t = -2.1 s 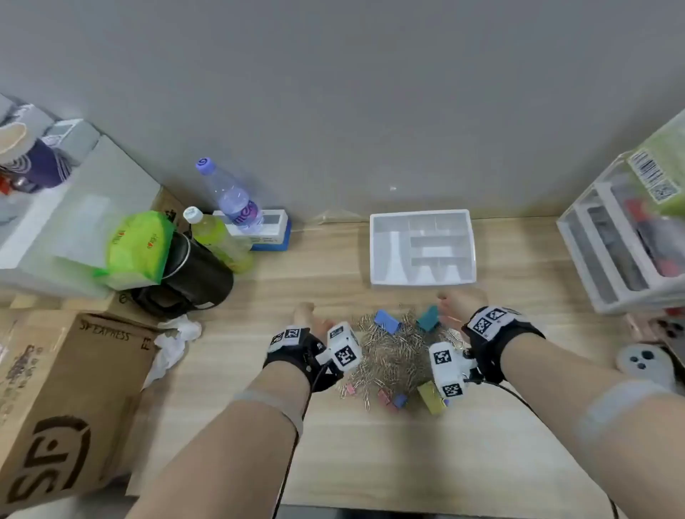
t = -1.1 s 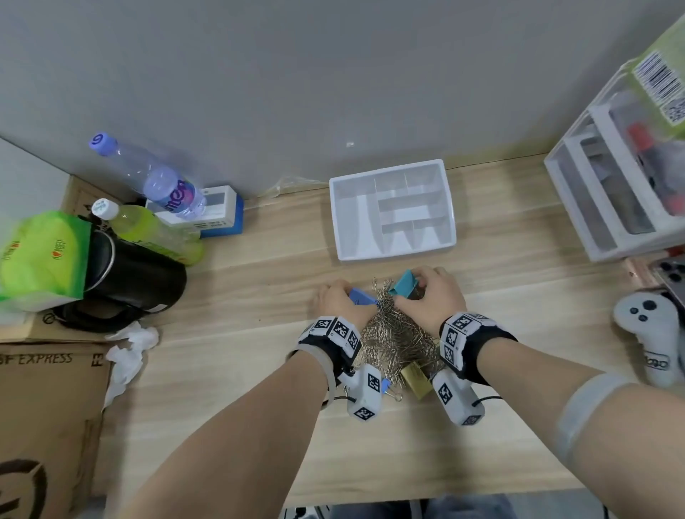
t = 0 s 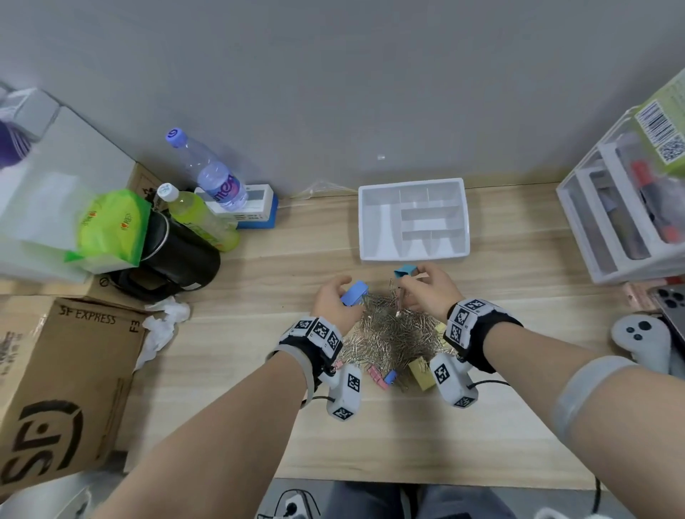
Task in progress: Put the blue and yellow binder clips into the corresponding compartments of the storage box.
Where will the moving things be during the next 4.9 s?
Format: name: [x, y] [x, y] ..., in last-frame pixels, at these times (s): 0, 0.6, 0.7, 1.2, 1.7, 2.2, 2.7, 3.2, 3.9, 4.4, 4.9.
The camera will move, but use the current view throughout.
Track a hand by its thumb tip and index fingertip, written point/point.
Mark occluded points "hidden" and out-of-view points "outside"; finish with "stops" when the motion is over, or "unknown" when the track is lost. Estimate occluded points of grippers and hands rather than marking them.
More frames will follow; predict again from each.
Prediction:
large blue binder clip: [354, 293] [351, 305] [353, 306] [353, 326] [350, 337] [348, 342] [345, 348] [341, 344] [339, 345] [352, 325] [360, 313]
large teal binder clip: [406, 271] [392, 283] [386, 290] [365, 307] [355, 311] [348, 313] [346, 318] [342, 315] [343, 323] [358, 310] [362, 298]
large yellow binder clip: [422, 372] [422, 372] [422, 372] [422, 372] [422, 372] [416, 370] [409, 363] [380, 344] [389, 334] [375, 296] [379, 286]
left hand: [358, 307]/[352, 279] [360, 313]/[357, 306] [362, 316]/[360, 304] [362, 295]/[371, 317] [370, 321]/[362, 317] [362, 323]/[354, 319] [359, 329]/[352, 322] [356, 329]/[350, 321] [354, 323]/[350, 323] [375, 286]/[375, 307] [383, 268]/[383, 290]
right hand: [396, 280]/[405, 277] [380, 286]/[391, 285] [372, 297]/[385, 288] [360, 328]/[359, 303] [386, 337]/[387, 314] [426, 389]/[405, 356] [415, 385]/[404, 353] [386, 353]/[380, 336] [387, 316]/[392, 335] [378, 308]/[369, 296] [375, 290]/[368, 274]

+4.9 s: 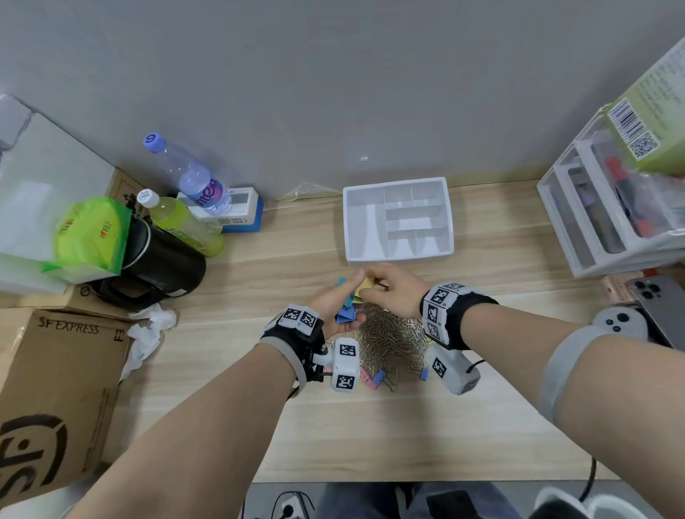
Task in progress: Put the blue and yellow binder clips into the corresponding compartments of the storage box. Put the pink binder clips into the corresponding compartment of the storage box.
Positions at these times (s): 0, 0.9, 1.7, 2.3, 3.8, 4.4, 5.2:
large blue binder clip: [346, 315] [352, 300] [362, 252] [371, 246] [401, 222] [392, 225] [400, 226]
large teal binder clip: [348, 300] [354, 287] [419, 219] hidden hidden hidden [431, 225]
large yellow binder clip: [364, 287] [358, 273] [417, 208] [420, 211] hidden hidden [430, 217]
left hand: [367, 269]/[368, 291] [368, 263]/[375, 283] [368, 228]/[368, 239] [377, 229]/[381, 234] [352, 240]/[354, 252] [341, 262]/[340, 270] [384, 354]/[377, 352]
right hand: [360, 291]/[353, 276] [365, 281]/[363, 263] [445, 222]/[439, 205] [422, 208]/[437, 212] [396, 200]/[417, 213] [396, 210]/[397, 208] [425, 326]/[430, 322]

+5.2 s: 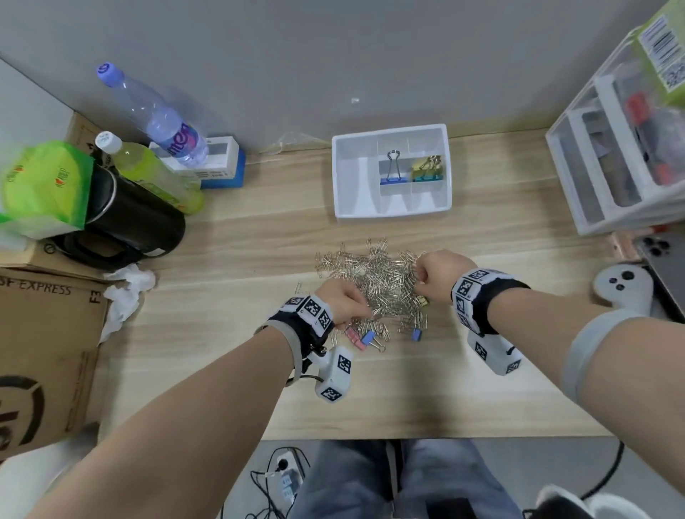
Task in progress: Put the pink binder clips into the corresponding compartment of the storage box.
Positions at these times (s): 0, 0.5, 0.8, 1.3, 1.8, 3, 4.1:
small blue binder clip: [368, 337] [370, 336] [370, 330] [370, 324] [369, 323] hidden hidden
small blue binder clip: [416, 335] [416, 335] [416, 335] [416, 335] [416, 335] [416, 334] [398, 275]
left hand: [373, 314]/[367, 311] [370, 347]/[367, 331] [365, 338]/[367, 333] [365, 331]/[368, 317] [360, 327]/[371, 317] [410, 315]/[408, 319] [412, 290]/[404, 282]
right hand: [418, 285]/[423, 281] [423, 279]/[437, 279] [431, 295]/[426, 295] [444, 286]/[427, 295] [423, 309]/[425, 302] [454, 277]/[455, 292] [425, 263]/[426, 266]

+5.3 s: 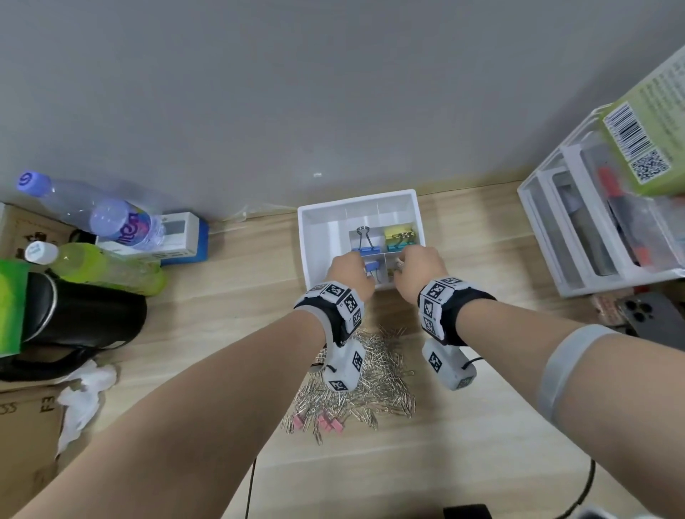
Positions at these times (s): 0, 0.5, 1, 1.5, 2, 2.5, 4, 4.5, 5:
pink binder clip: [298, 423] [298, 423] [295, 424] [294, 428] [290, 412] [290, 413] [295, 406] [316, 342] [337, 275]
pink binder clip: [323, 424] [323, 424] [322, 416] [321, 409] [319, 401] hidden hidden hidden hidden
left hand: [366, 274]/[361, 268] [342, 297]/[341, 300] [288, 400]/[289, 400] [300, 433]/[296, 428] [300, 419]/[291, 410] [295, 422]/[293, 409] [298, 410]/[296, 405] [327, 391]/[319, 382] [335, 332]/[328, 337]
right hand: [401, 271]/[402, 269] [379, 301]/[367, 299] [320, 426]/[322, 407] [319, 421]/[319, 423] [312, 390]/[317, 410] [344, 439]/[334, 425] [321, 410]/[324, 400] [326, 399]/[323, 387] [337, 351]/[336, 349]

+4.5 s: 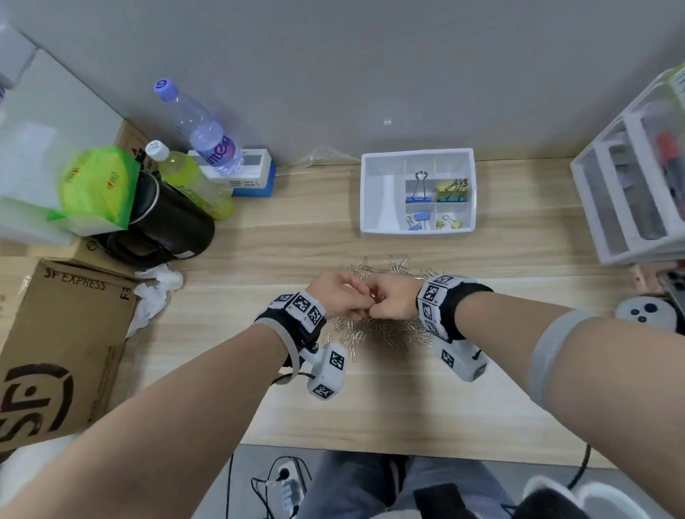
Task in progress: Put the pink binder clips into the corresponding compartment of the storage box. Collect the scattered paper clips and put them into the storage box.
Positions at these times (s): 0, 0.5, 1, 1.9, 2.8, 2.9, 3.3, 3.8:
pink binder clip: [367, 262] [397, 203] [428, 141] hidden [411, 176] stops
pink binder clip: hidden hidden [431, 142] hidden [413, 175] stops
left hand: [371, 306]/[365, 297] [388, 253]/[379, 260] [383, 210]/[377, 216] [350, 223]/[354, 226] [355, 286]/[352, 261] [359, 293]/[357, 265] [368, 306]/[368, 298] [370, 316]/[368, 280]
right hand: [370, 312]/[368, 303] [385, 272]/[385, 270] [424, 166]/[419, 157] [421, 170]/[418, 171] [394, 272]/[392, 253] [392, 283]/[393, 259] [383, 304]/[368, 288] [397, 309]/[391, 276]

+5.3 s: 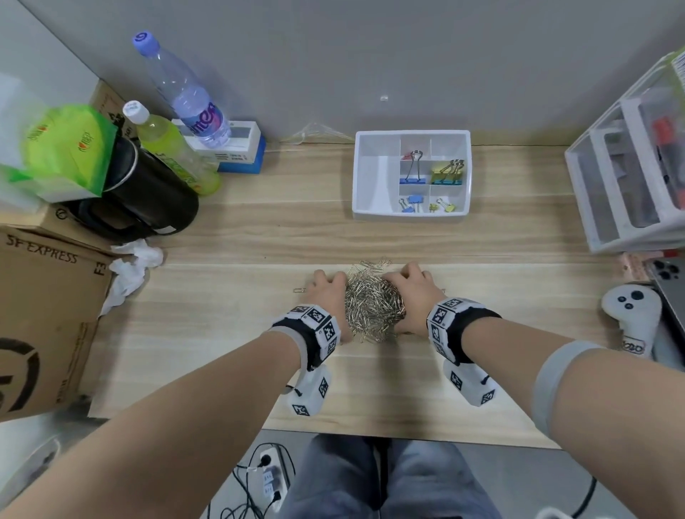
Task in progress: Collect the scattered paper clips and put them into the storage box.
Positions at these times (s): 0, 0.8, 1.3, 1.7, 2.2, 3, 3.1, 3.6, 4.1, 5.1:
bunch of silver paper clips: [372, 303] [377, 295] [373, 289] [371, 281] [373, 276] [372, 246] [374, 235] [378, 172] [382, 170] [384, 159]
left hand: [349, 343]/[342, 289] [368, 319]/[361, 282] [359, 299]/[361, 286] [358, 292]/[359, 282] [358, 287]/[360, 280] [359, 249]/[361, 249] [360, 239]/[361, 241] [360, 181]/[363, 177] [365, 161]/[370, 166] [378, 166]/[379, 165]
right hand: [393, 331]/[383, 277] [380, 314]/[370, 276] [379, 297]/[367, 289] [374, 289]/[368, 285] [374, 284]/[369, 283] [374, 252]/[370, 254] [375, 243]/[371, 246] [379, 181]/[373, 183] [383, 178]/[379, 178] [389, 189]/[383, 185]

